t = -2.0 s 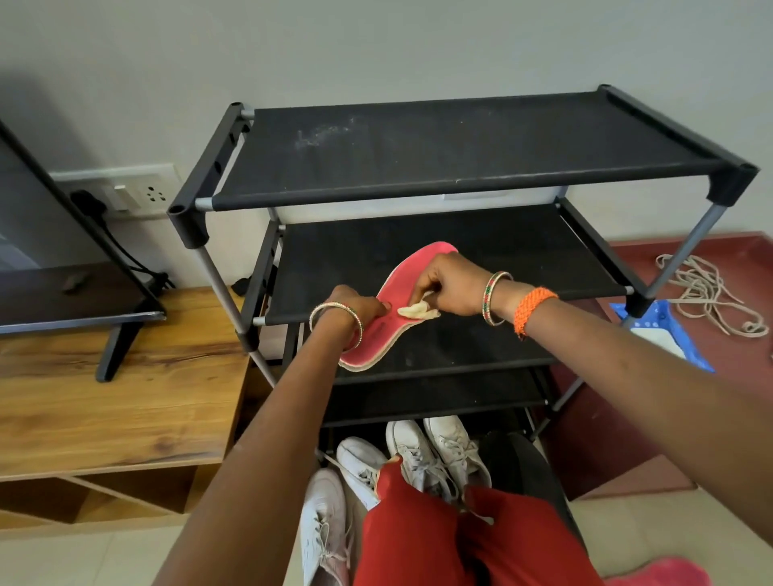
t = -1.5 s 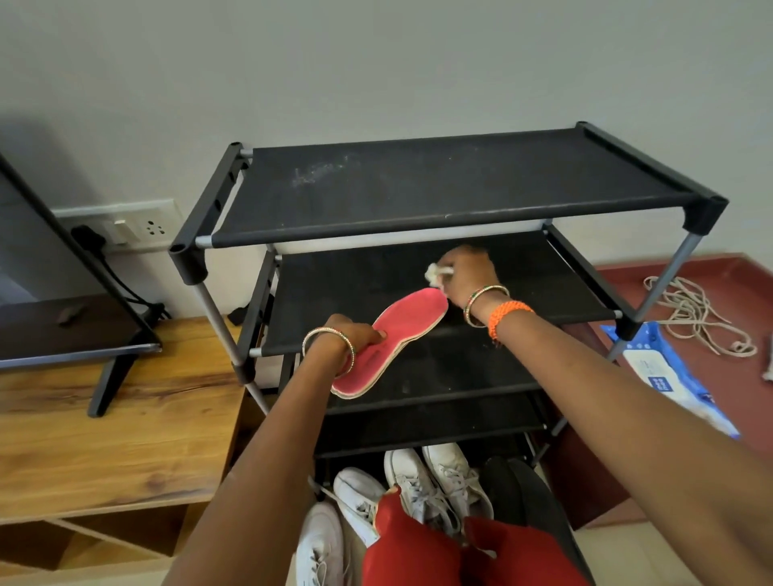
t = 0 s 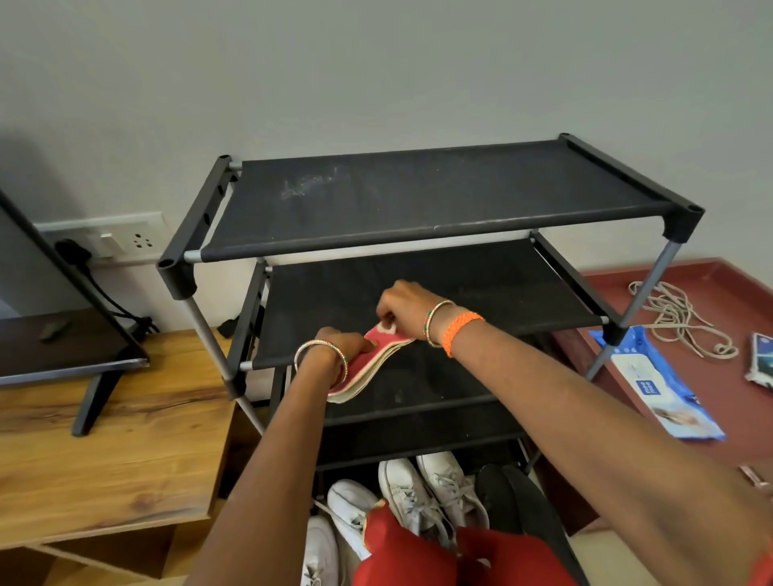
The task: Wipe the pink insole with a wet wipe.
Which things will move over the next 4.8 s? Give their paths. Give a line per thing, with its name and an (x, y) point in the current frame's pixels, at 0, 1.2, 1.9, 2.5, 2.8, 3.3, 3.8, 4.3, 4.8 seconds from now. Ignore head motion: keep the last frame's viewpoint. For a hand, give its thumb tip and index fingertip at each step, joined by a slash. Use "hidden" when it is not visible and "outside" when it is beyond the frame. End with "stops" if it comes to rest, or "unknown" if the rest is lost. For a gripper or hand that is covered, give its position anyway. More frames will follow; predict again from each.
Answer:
white wet wipe: (385, 327) (412, 289) (379, 330) (394, 314) (414, 316) (415, 318) (393, 321) (379, 352) (365, 372)
left hand: (374, 344)/(357, 350) (379, 343)/(355, 349) (377, 345)/(358, 348) (377, 346)/(357, 352) (378, 344)/(359, 353) (377, 344)/(362, 355) (377, 345)/(363, 358) (350, 372)/(390, 363) (371, 385)/(391, 369)
right hand: (396, 317)/(391, 323) (418, 283)/(415, 281) (394, 335)/(379, 326) (409, 327)/(397, 319) (435, 326)/(415, 319) (441, 330)/(414, 318) (409, 333)/(391, 328) (382, 357)/(378, 362) (384, 390)/(369, 388)

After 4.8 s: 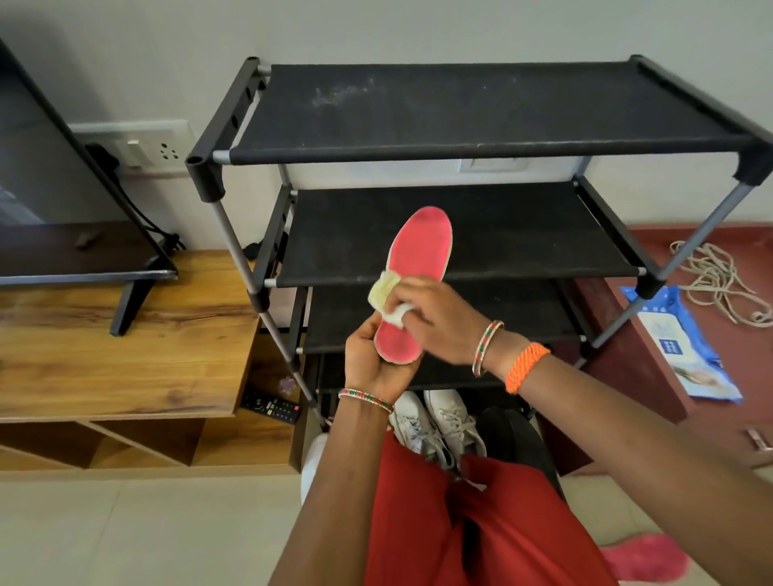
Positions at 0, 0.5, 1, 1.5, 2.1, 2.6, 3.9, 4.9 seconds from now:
pink insole: (413, 278) (416, 281) (418, 305) (418, 273) (420, 292) (404, 296) (614, 454) (614, 516)
white wet wipe: (388, 297) (390, 303) (409, 274) (390, 301) (385, 355) (396, 346) (668, 551) (603, 542)
left hand: (392, 310)/(413, 297) (398, 315)/(416, 302) (401, 314)/(425, 305) (394, 310)/(413, 303) (393, 327)/(412, 328) (394, 337)/(419, 329) (572, 454)/(582, 443) (586, 507)/(587, 503)
right hand: (405, 315)/(390, 314) (398, 313)/(402, 316) (416, 283)/(413, 284) (408, 316)/(401, 319) (399, 386)/(388, 389) (405, 358)/(396, 357) (653, 494)/(659, 505) (612, 536)/(612, 530)

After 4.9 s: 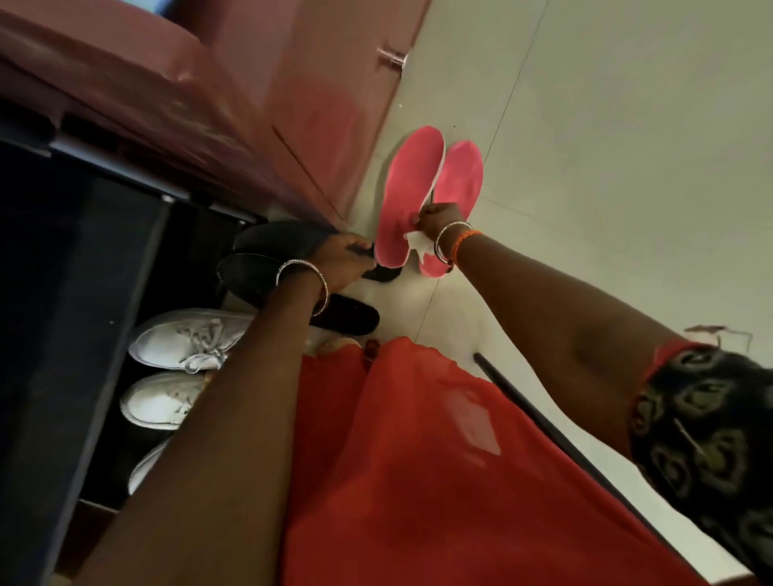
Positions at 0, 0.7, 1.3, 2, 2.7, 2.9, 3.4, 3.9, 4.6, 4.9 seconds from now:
pink insole: (406, 196) (399, 221) stops
pink insole: (454, 197) (448, 208) (519, 177) hidden hidden hidden hidden hidden hidden hidden
white wet wipe: (419, 243) (464, 230) (529, 213) hidden hidden hidden hidden hidden hidden hidden
left hand: (373, 261)/(373, 247) (401, 254)/(400, 232) (445, 228)/(451, 199) unknown
right hand: (419, 225)/(414, 225) (449, 238)/(452, 241) (531, 193)/(523, 200) unknown

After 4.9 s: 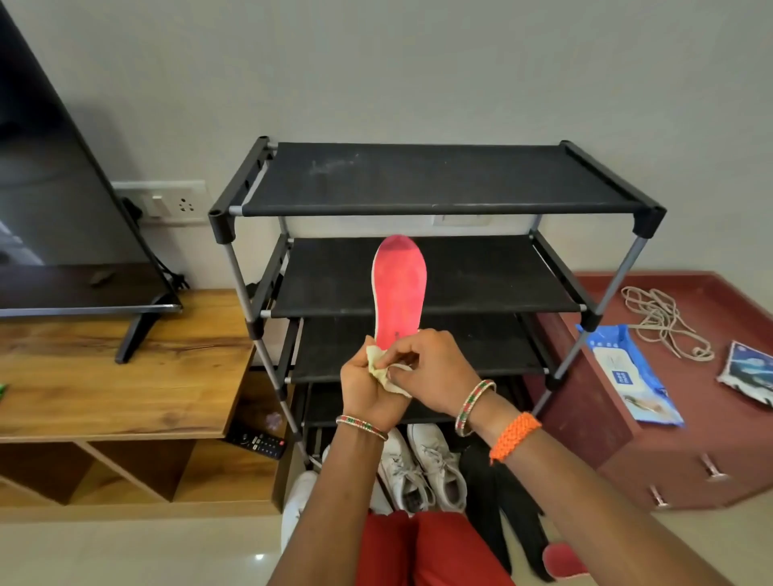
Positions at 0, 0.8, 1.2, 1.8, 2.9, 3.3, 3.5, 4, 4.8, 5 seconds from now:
pink insole: (397, 304) (407, 344) (410, 329) (425, 337) (398, 382) (428, 381) (415, 374) (407, 417) (419, 424) (420, 449)
white wet wipe: (386, 370) (407, 383) (410, 395) (423, 373) (464, 478) (469, 384) (418, 463) (427, 490) (410, 488) (408, 440)
left hand: (379, 336)/(412, 328) (405, 360)/(439, 354) (395, 343)/(443, 338) (414, 376)/(458, 365) (379, 415)/(426, 404) (383, 399)/(453, 406) (384, 405)/(450, 410) (397, 440)/(451, 440) (394, 444)/(449, 443) (380, 457)/(444, 450)
right hand: (389, 371)/(376, 365) (416, 387)/(402, 382) (422, 396)/(401, 392) (432, 382)/(422, 375) (462, 470)/(449, 461) (484, 386)/(470, 379) (435, 486)/(419, 490) (451, 503)/(430, 501) (411, 494)/(408, 488) (428, 451)/(411, 445)

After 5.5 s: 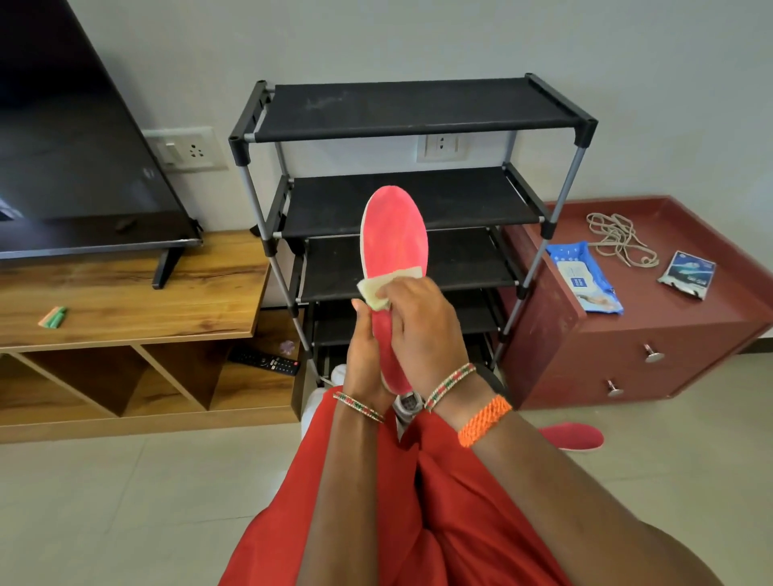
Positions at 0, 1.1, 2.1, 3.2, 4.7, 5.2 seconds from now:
pink insole: (393, 284) (399, 291) (403, 290) (413, 308) (413, 316) (431, 307)
white wet wipe: (385, 288) (400, 297) (413, 290) (431, 276) (393, 329) (408, 265)
left hand: (365, 300)/(410, 297) (368, 301)/(420, 305) (369, 292)/(424, 298) (386, 304)/(438, 317) (401, 322)/(420, 316) (400, 297)/(438, 292)
right hand: (388, 307)/(381, 304) (405, 311)/(395, 313) (431, 337)/(413, 321) (446, 292)/(435, 300) (407, 342)/(401, 345) (413, 270)/(401, 254)

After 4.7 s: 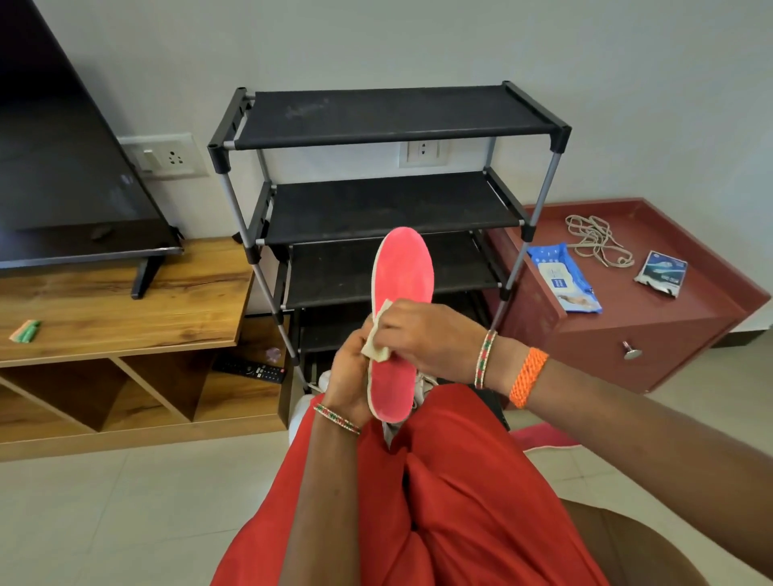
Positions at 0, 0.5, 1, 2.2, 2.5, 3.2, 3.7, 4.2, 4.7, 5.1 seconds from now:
pink insole: (397, 321) (415, 312) (421, 347) (378, 301) (380, 306) (426, 341) (424, 344) (420, 341) (421, 361) (427, 350)
white wet wipe: (378, 335) (391, 271) (377, 273) (376, 329) (379, 316) (398, 241) (403, 257) (408, 231) (417, 250) (422, 245)
left hand: (386, 328)/(404, 322) (384, 303)/(422, 297) (364, 275)/(418, 272) (308, 243)/(376, 228) (320, 244)/(392, 235) (382, 267)/(435, 267) (364, 271)/(434, 277) (362, 254)/(438, 264) (366, 270)/(442, 288) (368, 259)/(452, 275)
right hand: (392, 347)/(386, 350) (396, 276)/(384, 261) (374, 277)/(374, 269) (384, 340)/(375, 335) (382, 319)/(373, 300) (393, 236)/(392, 224) (396, 256)/(395, 243) (410, 253)/(405, 253) (414, 255)/(404, 253) (419, 245)/(408, 239)

